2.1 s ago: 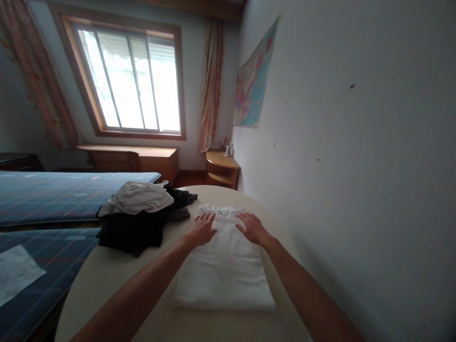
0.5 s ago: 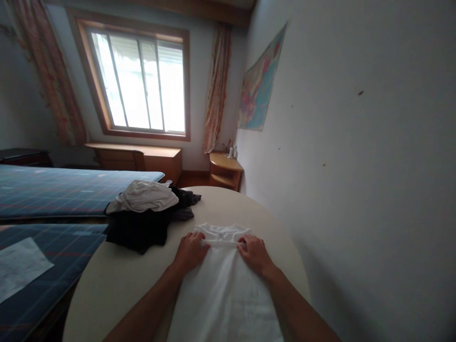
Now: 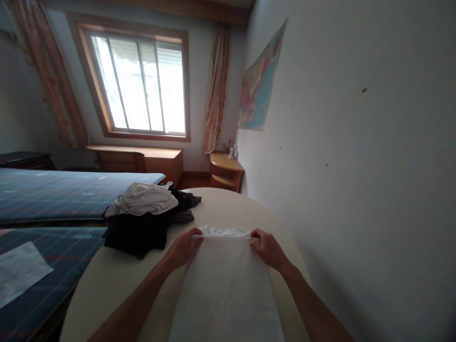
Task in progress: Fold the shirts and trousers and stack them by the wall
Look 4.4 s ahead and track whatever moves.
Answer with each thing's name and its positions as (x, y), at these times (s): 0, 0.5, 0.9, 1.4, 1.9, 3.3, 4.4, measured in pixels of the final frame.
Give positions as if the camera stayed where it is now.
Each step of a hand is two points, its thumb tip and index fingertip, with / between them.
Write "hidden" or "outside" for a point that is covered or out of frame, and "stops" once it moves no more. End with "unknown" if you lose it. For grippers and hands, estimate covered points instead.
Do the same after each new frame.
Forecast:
white folded shirt: (225, 287) (224, 281) (224, 282) (220, 284) (222, 285) (221, 281) (222, 256)
left hand: (201, 238)/(202, 238) (207, 235)/(209, 222) (216, 241)/(217, 229) (214, 235)/(217, 223) (215, 241)/(212, 229) (212, 237)/(211, 229) (207, 209)/(207, 203)
right hand: (252, 240)/(249, 239) (244, 231)/(240, 224) (228, 239)/(230, 227) (217, 240)/(221, 229) (229, 239)/(237, 228) (233, 238)/(238, 228) (248, 211)/(246, 207)

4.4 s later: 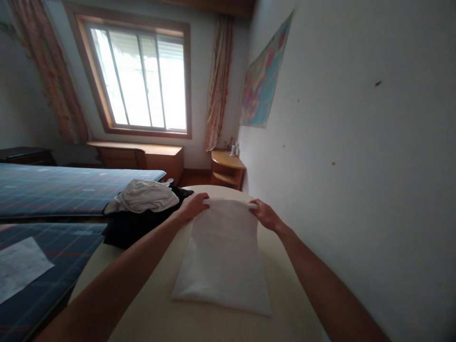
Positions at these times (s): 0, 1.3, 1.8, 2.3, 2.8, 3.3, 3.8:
white folded shirt: (224, 255) (222, 281) (221, 280) (222, 276) (250, 245) (268, 224) (272, 220)
left hand: (208, 207)/(208, 201) (196, 268)/(197, 271) (214, 263)/(213, 241) (198, 247)/(206, 239) (200, 248)/(203, 240) (201, 258)/(206, 249) (201, 259)/(207, 249)
right hand: (250, 210)/(248, 205) (246, 284)/(251, 287) (224, 268)/(229, 245) (207, 314)/(205, 269) (230, 245)/(236, 232) (246, 218)/(255, 214) (250, 211)/(260, 208)

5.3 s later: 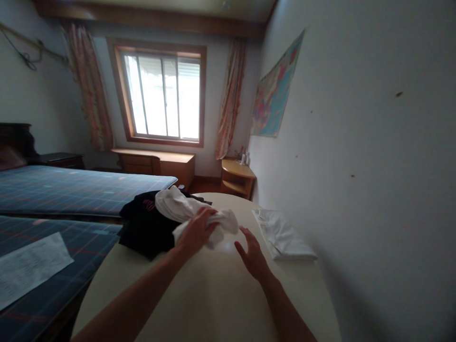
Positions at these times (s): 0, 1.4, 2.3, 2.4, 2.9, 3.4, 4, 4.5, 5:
white T-shirt: (196, 217) (224, 266) (218, 256) (216, 254) (217, 252) (214, 254) (210, 263) (216, 263) (216, 269)
left hand: (214, 220)/(216, 212) (208, 249)/(207, 252) (193, 235)/(195, 234) (195, 237)/(197, 235) (209, 242)/(209, 245) (203, 242)/(202, 232) (211, 262)/(214, 243) (200, 240)/(201, 238) (207, 247)/(212, 248)
right hand: (236, 243)/(239, 230) (255, 241)/(254, 235) (248, 252)/(246, 233) (246, 257)/(242, 244) (255, 232)/(253, 243) (249, 237)/(248, 235) (231, 265)/(228, 251) (251, 236)/(245, 236) (238, 261)/(236, 241)

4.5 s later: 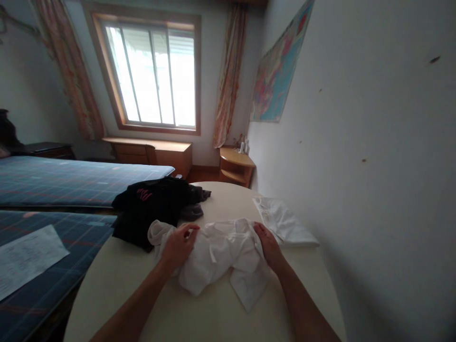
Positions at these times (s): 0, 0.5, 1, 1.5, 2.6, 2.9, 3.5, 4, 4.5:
white T-shirt: (217, 255) (217, 260) (217, 246) (210, 238) (213, 231) (214, 233) (216, 234) (215, 231) (223, 232)
left hand: (199, 231)/(200, 229) (207, 238)/(212, 239) (206, 244)/(202, 227) (193, 225)/(193, 219) (192, 226)/(185, 214) (191, 228)/(189, 210) (192, 229)/(183, 213) (198, 252)/(205, 250) (180, 220)/(177, 218)
right hand: (253, 225)/(246, 225) (240, 252)/(237, 231) (243, 250)/(247, 224) (254, 227)/(254, 220) (235, 239)/(232, 238) (238, 236)/(236, 239) (248, 231)/(252, 216) (231, 241)/(231, 242) (274, 218)/(276, 218)

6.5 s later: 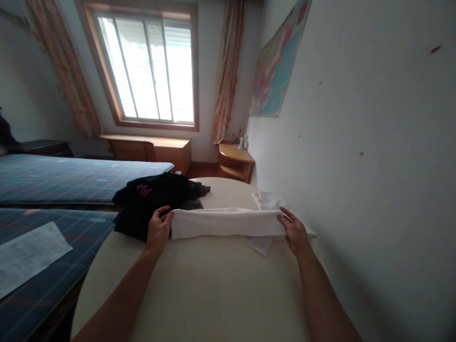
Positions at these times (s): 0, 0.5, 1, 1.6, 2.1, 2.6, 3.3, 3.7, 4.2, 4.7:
white T-shirt: (229, 224) (230, 223) (229, 225) (231, 228) (222, 277) (219, 282) (221, 286) (219, 281) (224, 270) (221, 275)
left hand: (174, 211)/(169, 207) (184, 228)/(181, 205) (183, 221)/(176, 211) (174, 217)/(178, 210) (150, 308)/(156, 306) (191, 323)/(198, 319) (204, 227)/(200, 238) (194, 236)/(195, 235) (187, 206)/(187, 205) (186, 230)/(182, 216)
right hand: (278, 215)/(279, 207) (279, 213)/(283, 212) (277, 214)/(284, 215) (285, 221)/(284, 214) (303, 303)/(284, 295) outside/(271, 327) (268, 241)/(270, 244) (270, 232)/(269, 230) (282, 224)/(276, 221) (277, 247)/(272, 244)

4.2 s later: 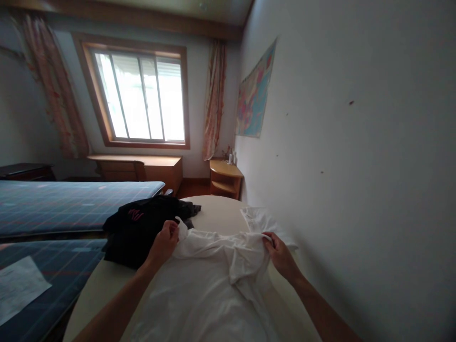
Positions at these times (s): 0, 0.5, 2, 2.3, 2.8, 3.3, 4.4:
white T-shirt: (214, 290) (212, 295) (215, 306) (215, 294) (217, 271) (221, 282) (226, 273)
left hand: (179, 228)/(179, 226) (178, 252)/(173, 238) (195, 238)/(196, 239) (187, 214)/(189, 214) (196, 209)/(196, 199) (204, 235)/(203, 225) (212, 246)/(216, 234)
right hand: (265, 239)/(260, 236) (262, 261)/(259, 259) (261, 248)/(258, 248) (260, 224)/(258, 225) (249, 198)/(248, 192) (260, 225)/(261, 225) (257, 217)/(256, 219)

